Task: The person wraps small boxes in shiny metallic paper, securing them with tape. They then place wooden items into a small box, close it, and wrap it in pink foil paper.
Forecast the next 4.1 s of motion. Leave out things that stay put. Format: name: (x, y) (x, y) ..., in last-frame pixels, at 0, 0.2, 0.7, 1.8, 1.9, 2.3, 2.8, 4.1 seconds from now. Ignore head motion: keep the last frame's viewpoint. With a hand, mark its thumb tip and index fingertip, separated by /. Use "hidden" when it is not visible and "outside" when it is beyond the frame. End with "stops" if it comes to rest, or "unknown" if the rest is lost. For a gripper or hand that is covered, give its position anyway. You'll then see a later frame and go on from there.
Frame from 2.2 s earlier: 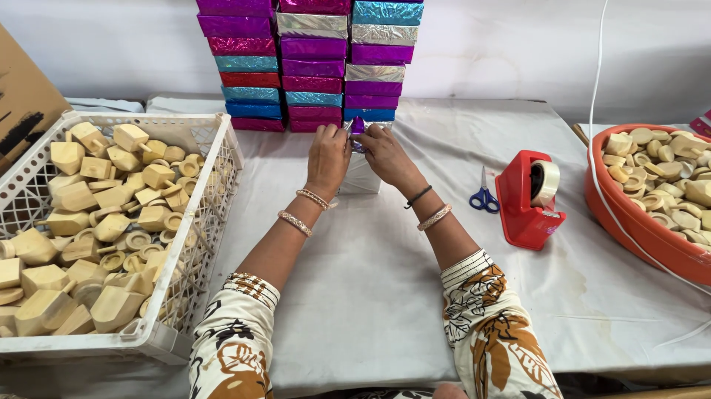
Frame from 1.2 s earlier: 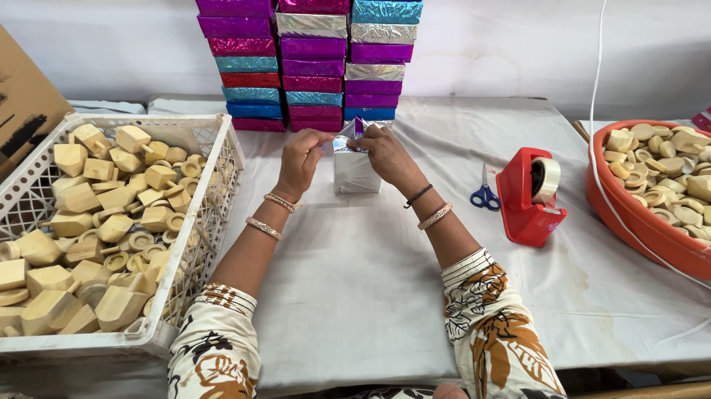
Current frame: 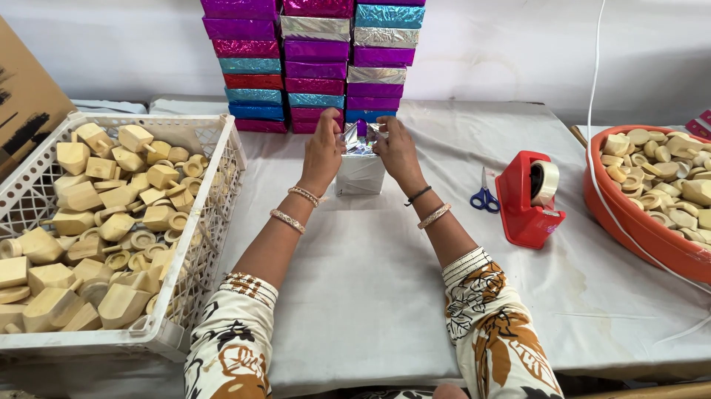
left hand: (340, 139)/(337, 114) (339, 132)/(337, 110) (346, 130)/(346, 125) (352, 132)/(345, 129) (351, 133)/(345, 124) (351, 135)/(350, 130) (352, 144)/(350, 142) (353, 147)/(354, 145)
right hand: (380, 137)/(379, 120) (378, 132)/(373, 120) (374, 132)/(371, 124) (367, 136)/(372, 128) (367, 137)/(370, 123) (371, 134)/(371, 130) (372, 144)/(371, 141) (372, 152)/(370, 148)

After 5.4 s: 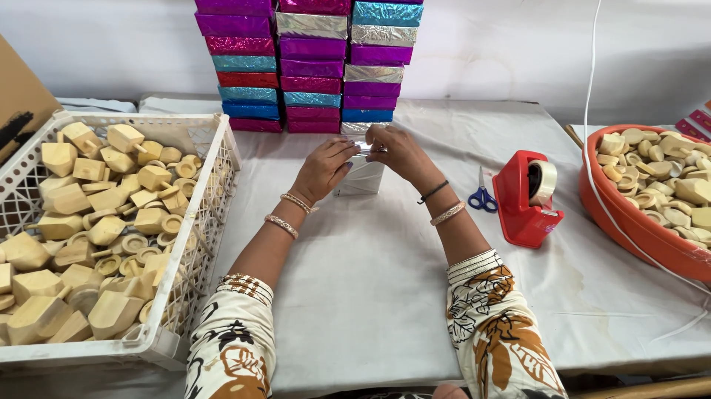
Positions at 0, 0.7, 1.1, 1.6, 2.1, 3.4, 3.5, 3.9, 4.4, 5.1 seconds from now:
piece of clear tape: hidden hidden hidden hidden (554, 203) (453, 202) (432, 174) (366, 138) hidden hidden
left hand: (350, 165)/(358, 148) (360, 174)/(367, 150) (349, 163)/(360, 146) (350, 163)/(361, 144) (349, 163)/(361, 144) (349, 161)/(359, 142) (349, 161)/(358, 143) (347, 160)/(355, 142) (348, 161)/(352, 146) (341, 160)/(339, 148)
right hand: (366, 157)/(373, 141) (434, 122)/(440, 119) (550, 185)/(560, 191) (549, 204)/(554, 210) (559, 201)/(562, 203) (448, 205)/(454, 207) (428, 173)/(432, 175) (367, 133)/(372, 135) (363, 142)/(376, 120) (373, 135)/(382, 131)

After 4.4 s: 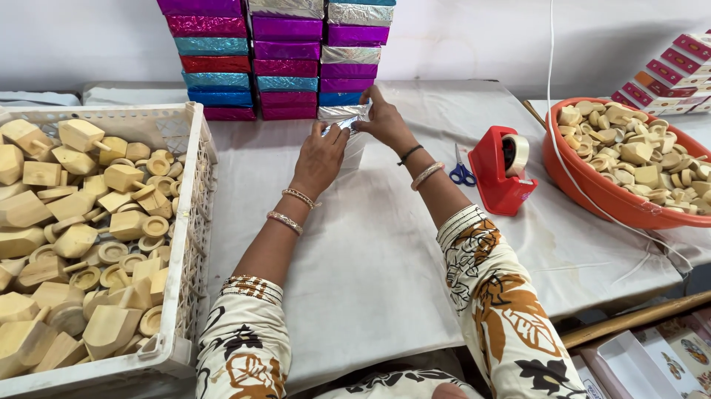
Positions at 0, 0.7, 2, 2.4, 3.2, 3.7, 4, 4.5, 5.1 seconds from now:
silver foil-wrapped box: (344, 144) (345, 145) (351, 138) (351, 137) (354, 135) (356, 135) (354, 138) (350, 145) (350, 144)
piece of clear tape: hidden hidden hidden (534, 159) (529, 171) (486, 196) (400, 133) (341, 123) hidden
right hand: (353, 125)/(364, 102) (362, 118)/(370, 114) (531, 162)/(534, 166) (539, 157)/(536, 159) (538, 174)/(535, 175) (490, 193)/(488, 193) (398, 136)/(401, 138) (343, 119)/(346, 118) (343, 123)/(351, 103)

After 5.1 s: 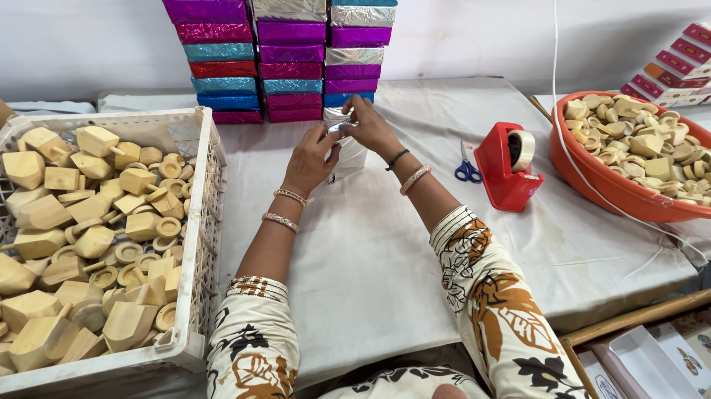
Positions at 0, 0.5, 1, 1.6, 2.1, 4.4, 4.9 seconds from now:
silver foil-wrapped box: (347, 150) (350, 145) (365, 164) (356, 166) (378, 145) hidden hidden
left hand: (338, 146)/(340, 134) (342, 150)/(342, 137) (353, 162)/(350, 144) (335, 152)/(328, 137) (365, 174)/(368, 140) unknown
right hand: (340, 129)/(347, 109) (372, 113)/(376, 112) (381, 150)/(377, 151) (391, 142)/(376, 149) (402, 130)/(389, 134) (397, 151)/(386, 165) (383, 163)/(378, 168)

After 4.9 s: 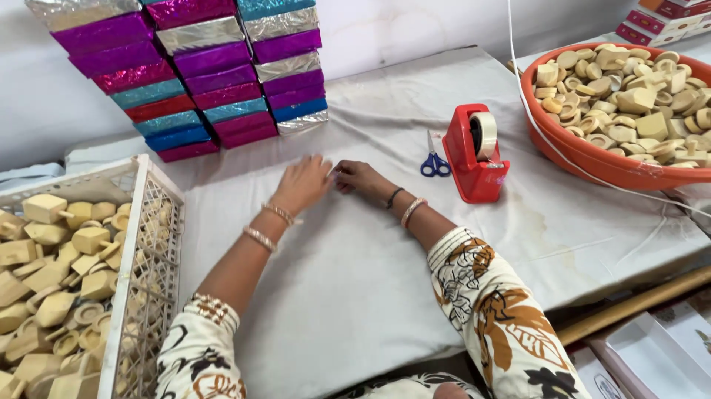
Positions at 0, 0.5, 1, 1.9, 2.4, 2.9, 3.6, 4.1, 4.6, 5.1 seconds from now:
floral printed box lid: hidden hidden hidden outside (644, 171) (318, 178) (309, 172) (365, 146) (363, 160) (358, 164)
white cardboard box base: hidden hidden hidden outside (651, 177) (328, 183) (324, 183) (326, 180) (320, 179) (317, 183)
wooden spinning top: (32, 209) (32, 209) (32, 209) (32, 209) (32, 209) (32, 209) (32, 209) (32, 209) (32, 209) (85, 185)
left hand: (332, 178)/(325, 170) (320, 230)/(312, 202) (327, 232)/(318, 204) (315, 214)/(306, 189) (317, 202)/(315, 185) (288, 164)/(296, 170) (304, 183)/(292, 161) (284, 177)/(288, 167) (149, 107)/(150, 105) (42, 201)/(40, 182)
right hand: (335, 172)/(334, 177) (392, 234)/(392, 221) outside outside (686, 159)/outside (336, 165)/(351, 146) (317, 184)/(320, 147) (379, 126)/(374, 128) (385, 130)/(375, 121) (340, 204)/(340, 194)

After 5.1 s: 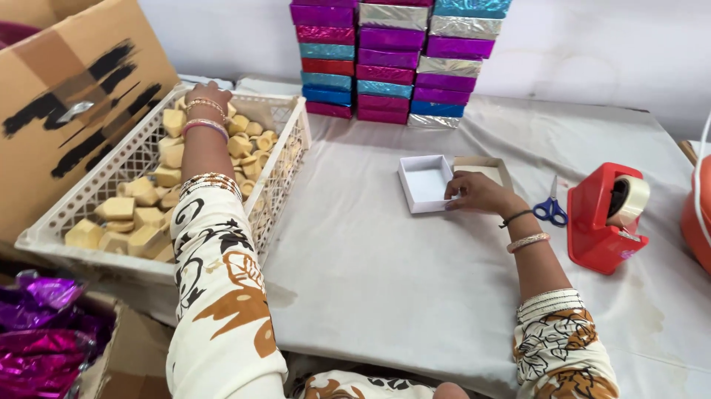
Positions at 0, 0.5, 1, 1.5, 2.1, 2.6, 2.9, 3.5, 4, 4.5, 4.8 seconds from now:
wooden spinning top: (260, 106) (308, 103) (365, 100) (437, 166) (424, 168) (424, 168) (424, 168) (424, 168) (424, 168) hidden hidden
wooden spinning top: hidden hidden hidden hidden hidden hidden hidden hidden (335, 104) (423, 178) (431, 188)
left hand: (223, 110)/(227, 96) (219, 120)/(212, 108) (362, 117)/(359, 96) (425, 179)/(433, 155) (426, 159)/(438, 145) (253, 84)/(249, 86) (122, 188)/(110, 169) (150, 185)/(148, 168) (331, 118)/(340, 80) (416, 187)/(426, 167) (423, 198)/(433, 179)
right hand: (446, 209)/(449, 200) (442, 209)/(446, 203) (447, 207)/(449, 200) (449, 206)/(451, 200) (453, 206)/(453, 200) (453, 204)/(452, 200) (454, 203)/(452, 199) (443, 206)/(445, 201) (442, 201)/(439, 192) (451, 183)/(448, 179) (450, 184)/(448, 178)

